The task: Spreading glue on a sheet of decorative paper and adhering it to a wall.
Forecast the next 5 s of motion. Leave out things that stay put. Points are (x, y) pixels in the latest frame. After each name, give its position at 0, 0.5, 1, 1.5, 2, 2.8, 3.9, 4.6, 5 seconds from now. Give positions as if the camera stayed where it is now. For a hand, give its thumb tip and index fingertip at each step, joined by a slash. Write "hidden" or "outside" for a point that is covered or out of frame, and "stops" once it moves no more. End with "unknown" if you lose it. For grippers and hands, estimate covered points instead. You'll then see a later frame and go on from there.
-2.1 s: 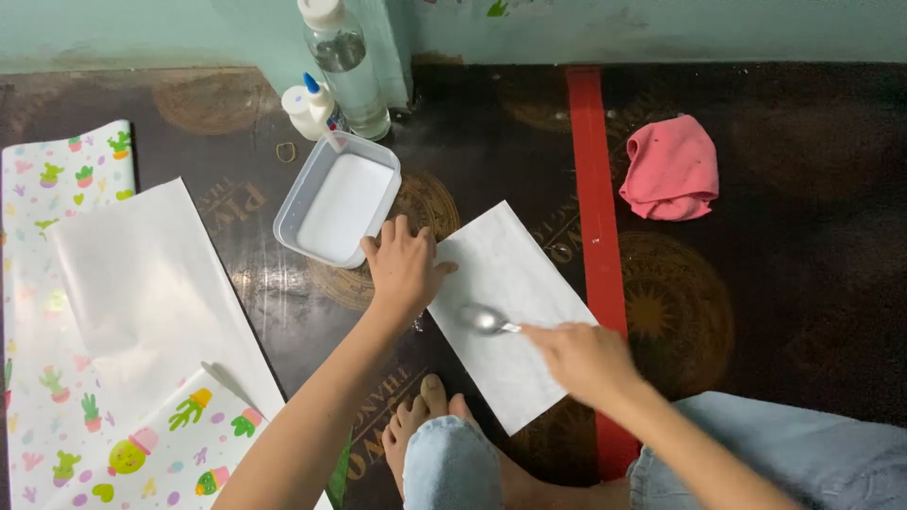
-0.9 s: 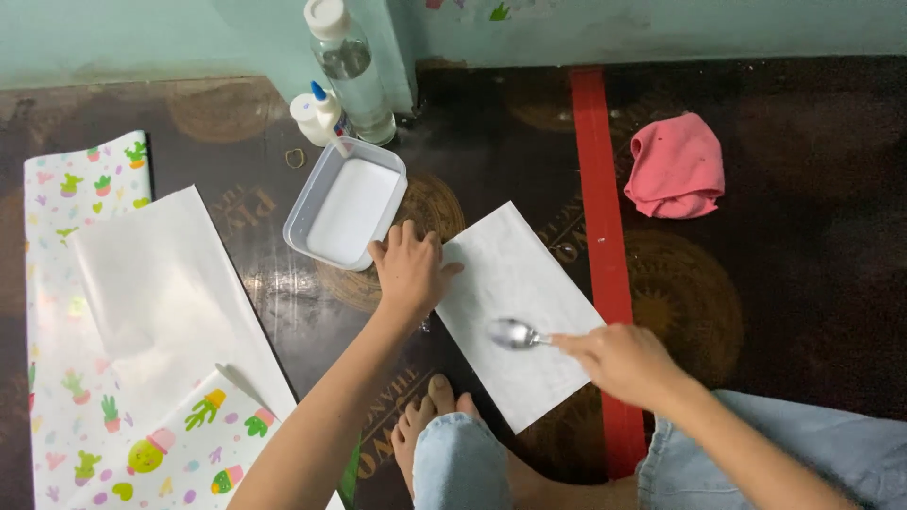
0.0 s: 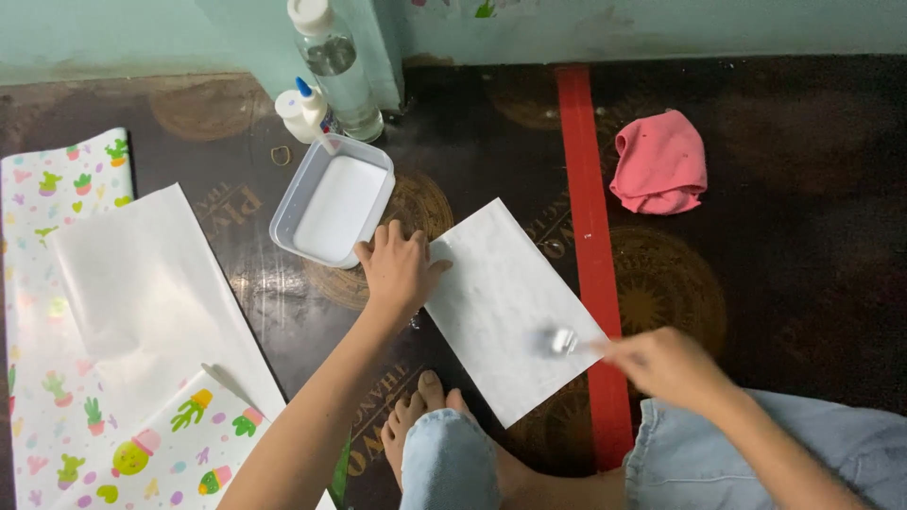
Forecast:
metal spoon: (577, 344) (565, 366) (565, 296) (526, 307) (507, 280) (485, 292) (340, 221) (370, 194) (359, 204)
left hand: (443, 267)/(419, 260) (444, 271)/(419, 265) (444, 272)/(420, 267) (422, 232)/(415, 248) (407, 301)/(400, 302) (425, 328)/(407, 324) (422, 339)/(401, 324) stops
right hand: (620, 364)/(600, 360) (601, 374)/(586, 378) (608, 323)/(591, 316) (572, 318)/(547, 310) (540, 299)/(524, 288) (527, 307)/(506, 299) (368, 219)/(379, 233) (405, 203)/(399, 206) (407, 223)/(398, 213)

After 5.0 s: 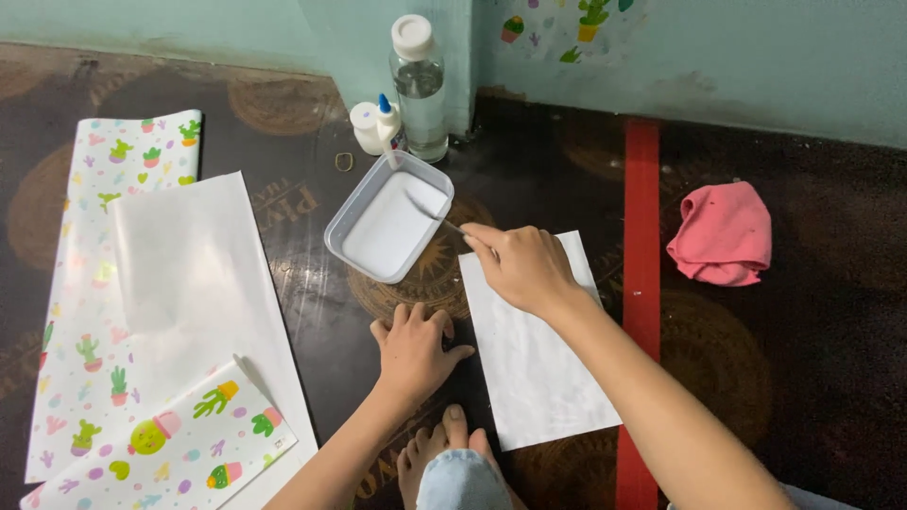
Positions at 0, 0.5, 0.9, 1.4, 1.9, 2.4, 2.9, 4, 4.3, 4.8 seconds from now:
metal spoon: (435, 215) (424, 221) (501, 225) (556, 291) (530, 296) (521, 302) (541, 323) (544, 280) (546, 276) (586, 301)
left hand: (465, 355)/(443, 342) (464, 349)/(443, 339) (466, 349)/(446, 333) (467, 354)/(463, 317) (467, 351)/(465, 314) (471, 347)/(468, 311) stops
right hand: (480, 242)/(468, 230) (468, 249)/(454, 234) (537, 264)/(525, 243) (583, 324)/(569, 313) (566, 321)/(550, 313) (553, 327)/(537, 315) (585, 352)/(565, 338) (572, 311)/(552, 300) (573, 308)/(553, 293) (619, 339)/(606, 334)

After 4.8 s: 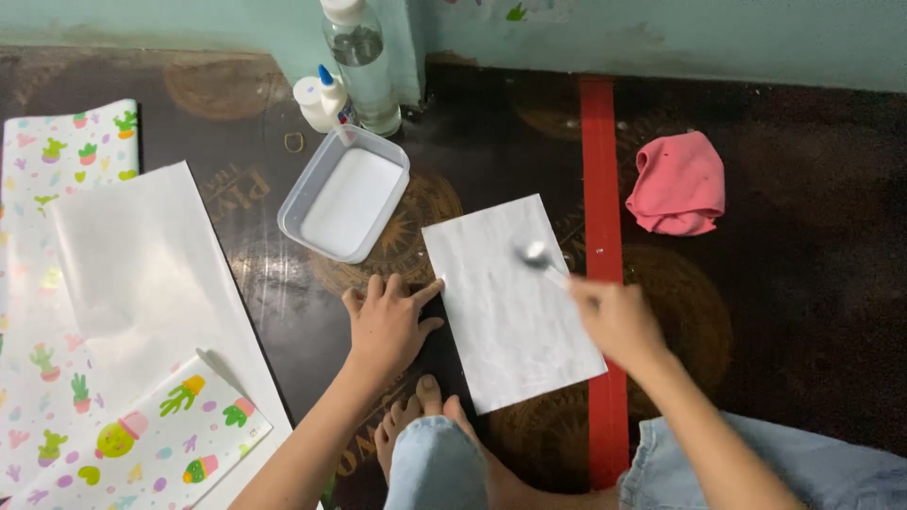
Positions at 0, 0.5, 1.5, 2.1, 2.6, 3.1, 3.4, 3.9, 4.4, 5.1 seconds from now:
metal spoon: (547, 265) (535, 284) (535, 326) (554, 370) (565, 296) (540, 320) (523, 304) (517, 211) (380, 203) (378, 200)
right hand: (580, 299)/(568, 295) (575, 315)/(555, 305) (576, 356)/(557, 346) (598, 384)/(585, 377) (595, 323)/(587, 317) (583, 329)/(567, 325) (560, 312)/(547, 308) (550, 235)/(536, 220) (422, 227)/(401, 205) (651, 211)/(652, 208)

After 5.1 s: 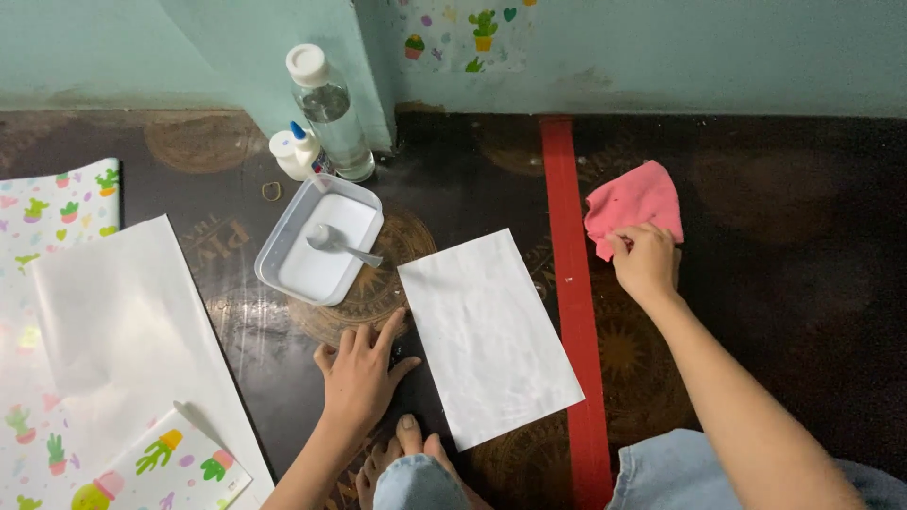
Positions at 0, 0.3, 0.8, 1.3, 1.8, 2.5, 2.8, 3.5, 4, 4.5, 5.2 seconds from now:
small cactus-print paper sheet with white back: (488, 337) (488, 337) (488, 337) (488, 337) (488, 337) (488, 337) (488, 337) (497, 333) (495, 335) (486, 310) (462, 253)
pink cloth: (635, 207) (625, 212) (600, 242) (597, 245) (613, 227) (641, 229) stops
left hand: (413, 363)/(398, 308) (415, 364)/(417, 325) (405, 357)/(402, 334) (405, 356)/(403, 330) (411, 361)/(402, 340) (408, 337)/(403, 350) (420, 344)/(409, 350) (428, 363)/(407, 335) (422, 351)/(409, 333) (412, 342)/(393, 323) (362, 303)/(353, 293)
right hand: (615, 239)/(615, 236) (588, 242)/(589, 241) (555, 280)/(550, 275) (556, 291)/(540, 280) (619, 277)/(601, 273) (610, 326)/(604, 312) (589, 349)/(592, 352) (568, 402)/(571, 403) (570, 394)/(569, 399) (562, 335)/(571, 338) (545, 222)/(546, 224)

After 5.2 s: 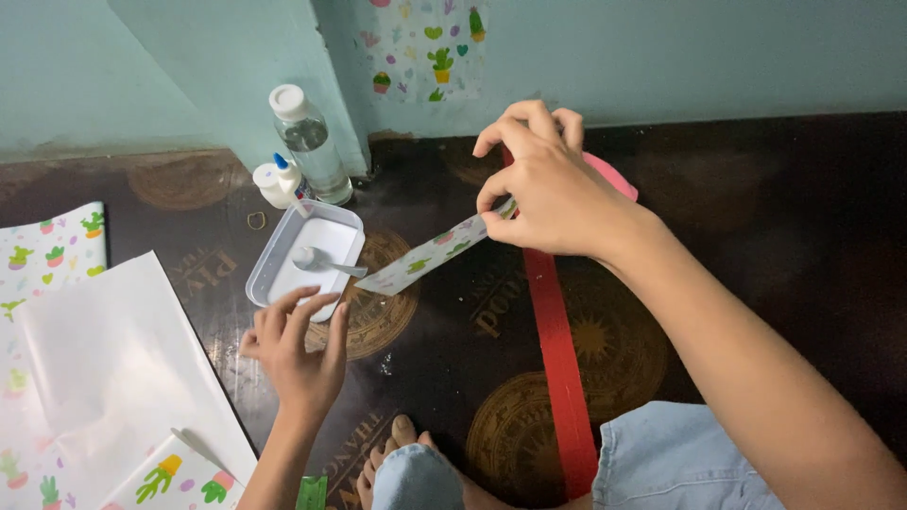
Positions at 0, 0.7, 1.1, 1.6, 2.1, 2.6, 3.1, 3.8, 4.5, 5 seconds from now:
small cactus-print paper sheet with white back: (432, 254) (449, 248) (469, 247) (472, 265) (543, 194) (585, 153) (587, 103) (555, 71) (559, 22) (559, 19)
left hand: (345, 305)/(337, 296) (361, 261)/(347, 250) (379, 225)/(372, 229) (470, 188)/(464, 201) (565, 73)/(538, 77) outside outside outside outside outside
right hand: (496, 215)/(498, 217) (522, 195)/(523, 198) (550, 196)/(554, 196) (616, 210)/(625, 171) (702, 171)/(702, 181) (746, 128)/(753, 112) (705, 100)/(694, 97) (654, 37)/(652, 43) outside outside

